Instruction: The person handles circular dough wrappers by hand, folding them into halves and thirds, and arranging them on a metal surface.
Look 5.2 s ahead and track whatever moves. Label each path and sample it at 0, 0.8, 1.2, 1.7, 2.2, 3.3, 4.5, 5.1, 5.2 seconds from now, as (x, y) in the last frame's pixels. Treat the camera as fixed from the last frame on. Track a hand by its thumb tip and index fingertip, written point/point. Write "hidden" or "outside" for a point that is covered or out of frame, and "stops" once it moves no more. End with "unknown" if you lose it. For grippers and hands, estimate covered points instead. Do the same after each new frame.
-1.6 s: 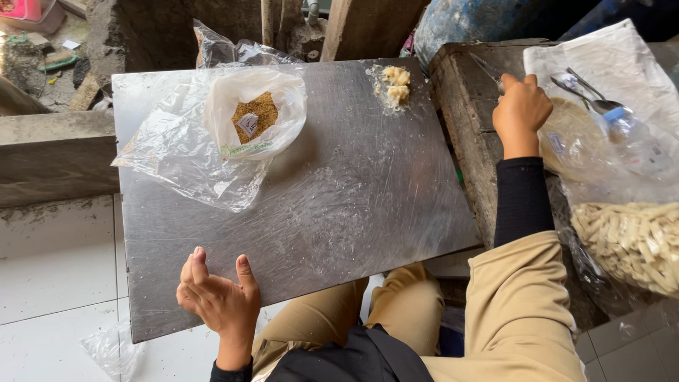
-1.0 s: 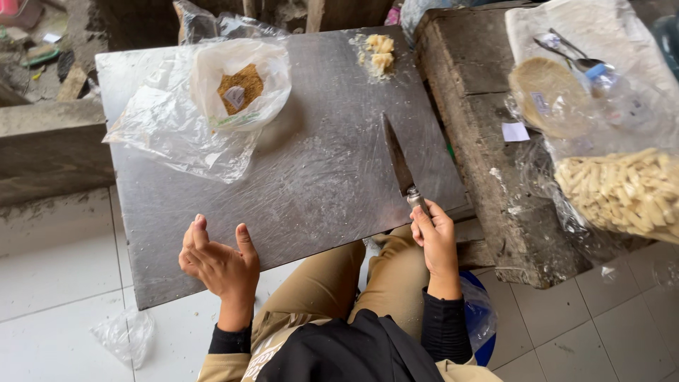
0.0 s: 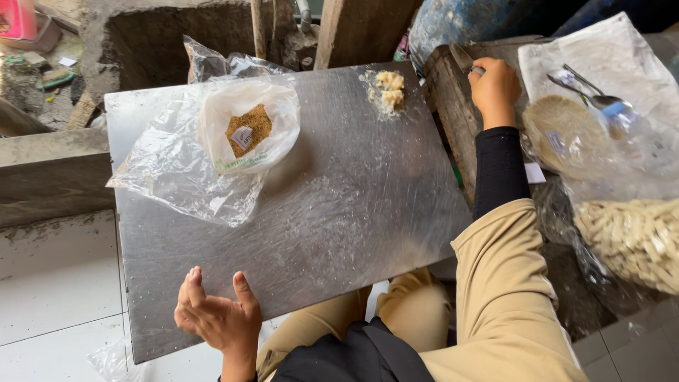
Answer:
kitchen knife: (467, 62) (414, 207) (371, 191) (340, 200) (382, 223) (565, 311) (526, 90) stops
clear bag of pale food sticks: (632, 242) (632, 242) (632, 242) (632, 242) (632, 242) (632, 242) outside outside outside
left hand: (239, 272)/(195, 274) (204, 323)/(151, 327) outside outside outside outside (671, 229)/(646, 179) (673, 214)/(677, 190) outside
right hand: (473, 75)/(478, 64) (418, 249)/(431, 234) (388, 241)/(396, 224) (360, 254)/(368, 235) (382, 274)/(392, 254) (511, 351)/(547, 354) outside outside outside

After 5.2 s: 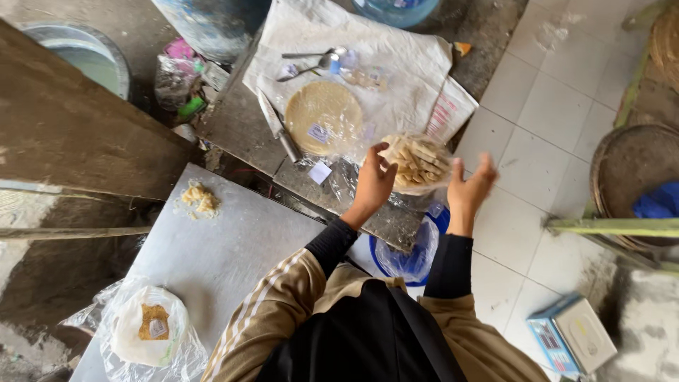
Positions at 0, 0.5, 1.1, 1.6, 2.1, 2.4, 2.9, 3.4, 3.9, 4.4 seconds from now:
clear bag of pale food sticks: (418, 162) (426, 169) (430, 188) (443, 195) stops
stack of round dough wrappers: (324, 118) (324, 118) (324, 118) (324, 118) (356, 105) (342, 90) (317, 135) (267, 286) (259, 311) (267, 319)
clear plastic wrapper packaging with label: (339, 126) (339, 126) (339, 126) (339, 126) (372, 105) (357, 90) (351, 145) (286, 271) (275, 294) (288, 293)
left hand: (394, 169)/(385, 149) (405, 148)/(402, 133) (412, 206)/(382, 185) (154, 322)/(78, 341) outside outside (270, 316)/(207, 323) (245, 326)/(230, 313) (230, 381)/(220, 361) outside/(228, 365)
right hand: (459, 160)/(475, 155) (478, 151)/(469, 159) (493, 187)/(504, 178) (351, 183)/(345, 174) (349, 126)/(353, 126) (359, 70)/(360, 74) (362, 93)/(358, 98) (289, 212)/(285, 207) (290, 219)/(281, 216) (302, 251)/(291, 246)

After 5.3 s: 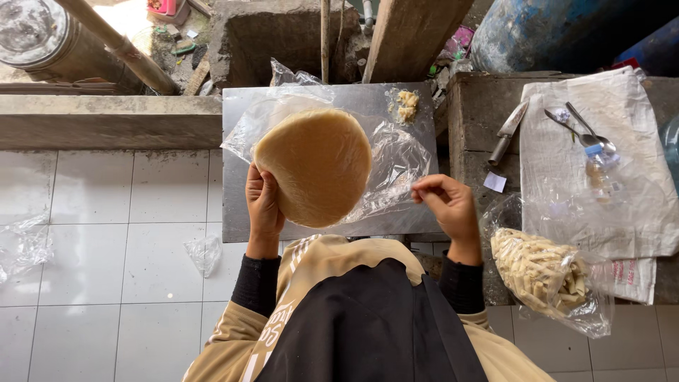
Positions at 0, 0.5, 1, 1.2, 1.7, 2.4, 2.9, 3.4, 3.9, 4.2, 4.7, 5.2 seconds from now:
stack of round dough wrappers: (313, 167) (299, 169) (345, 199) (347, 189) (333, 204) (345, 190) (415, 166) (340, 164) (229, 148) (241, 168) (228, 171) (230, 154)
clear plastic wrapper packaging with label: (359, 170) (345, 169) (363, 190) (364, 186) (357, 200) (350, 180) (252, 198) (247, 151) (243, 198) (225, 162) (236, 180) (236, 180)
left hand: (263, 172)/(270, 159) (248, 176)/(256, 161) (288, 186)/(298, 174) (294, 183)/(305, 173) (287, 180)/(285, 167) (253, 176)/(256, 165) (174, 216)/(181, 207) (227, 208)/(222, 208) (251, 222)/(245, 218) (233, 205)/(217, 196) (226, 175)/(240, 172) (228, 184)/(254, 177)
right hand: (428, 188)/(424, 189) (394, 197)/(389, 195) (411, 203)/(393, 192) (408, 202)/(384, 194) (375, 212)/(373, 216) (397, 181)/(363, 175) (465, 177)/(438, 159) (388, 174)/(375, 161) (258, 177)/(244, 164) (273, 196)/(254, 186) (257, 189)/(237, 177) (241, 199)/(251, 184)

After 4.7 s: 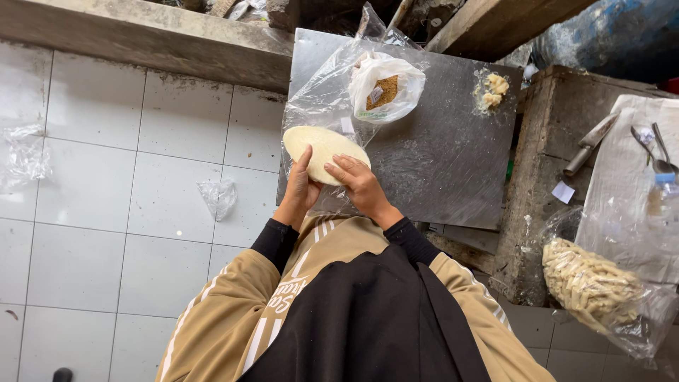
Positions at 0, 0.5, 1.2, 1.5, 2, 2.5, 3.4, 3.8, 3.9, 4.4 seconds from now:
stack of round dough wrappers: (326, 155) (367, 152) (416, 183) (450, 191) (470, 228) (436, 231) (433, 204) (423, 199) (421, 198) (417, 199)
left hand: (305, 150)/(313, 145) (326, 171)/(350, 165) (391, 210)/(398, 178) (413, 215)/(424, 190) (412, 213)/(428, 200) (393, 214)/(416, 208) (420, 242)/(431, 232) (421, 220)/(426, 215) (419, 202)/(426, 197) (409, 178)/(423, 172)
right hand: (343, 176)/(328, 161) (362, 202)/(374, 187) (404, 231)/(409, 214) (440, 231)/(442, 217) (517, 222)/(565, 186) (482, 221)/(534, 184) (440, 251)/(445, 226) (434, 254)/(433, 236) (443, 256)/(442, 236) (451, 266)/(450, 257)

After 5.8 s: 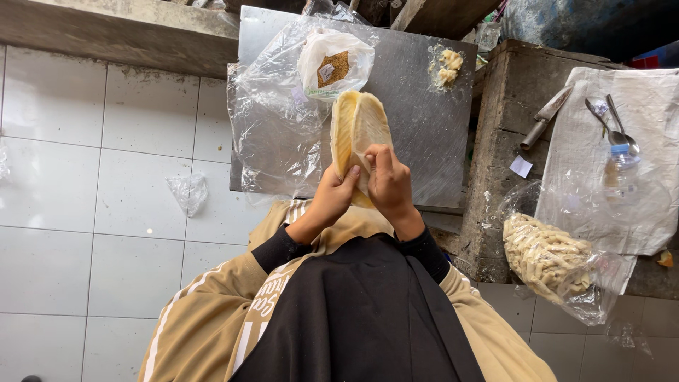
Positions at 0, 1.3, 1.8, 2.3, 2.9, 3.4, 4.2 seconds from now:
stack of round dough wrappers: (361, 145) (354, 160) (350, 159) (196, 107) (174, 120) (225, 115) (258, 135)
clear plastic wrapper packaging with label: (278, 129) (278, 129) (278, 129) (324, 140) (300, 149) (293, 126) (280, 84)
white plastic bag of brown powder: (335, 66) (335, 66) (335, 66) (335, 66) (335, 66) (335, 66) (327, 51)
left hand: (359, 167)/(364, 162) (354, 177)/(359, 162) (342, 174)/(349, 163) (193, 153)/(183, 130) (160, 161)/(144, 140) (183, 154)/(175, 128) (244, 146)/(251, 139)
right hand: (370, 155)/(371, 153) (360, 156)/(359, 148) (396, 137)/(405, 123) (334, 176)/(313, 157) (294, 158)/(287, 149) (277, 100)/(265, 84) (331, 56)/(326, 63)

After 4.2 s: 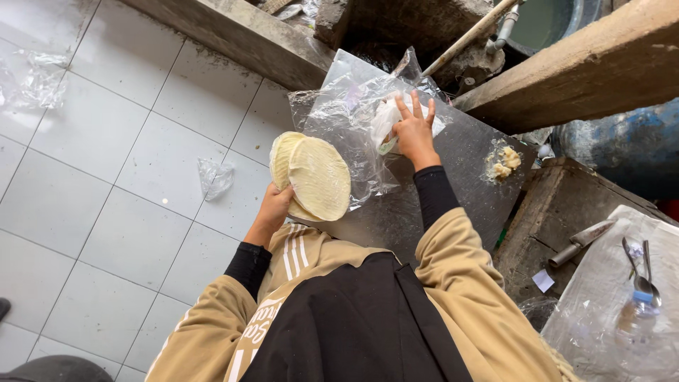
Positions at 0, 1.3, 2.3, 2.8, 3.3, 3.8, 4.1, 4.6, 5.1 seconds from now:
stack of round dough wrappers: (311, 177) (315, 180) (371, 235) (363, 247) (371, 255) (371, 256) (376, 256) (365, 238) (334, 205)
white plastic bag of brown powder: (401, 124) (356, 142) stops
left hand: (295, 183)/(302, 178) (312, 197)/(317, 188) (365, 251)/(372, 231) (343, 264)/(362, 227) (351, 266)/(370, 237) (351, 271)/(372, 235) (349, 275)/(375, 240) (349, 253)/(359, 233) (326, 219)/(333, 206)
right hand: (403, 129)/(396, 134) (335, 183)/(359, 148) (390, 221)/(390, 216) (374, 243)/(376, 236) (382, 247)/(388, 236) (386, 246)/(387, 244) (403, 236)/(400, 235) (426, 227)/(435, 218) (369, 255)/(375, 235)

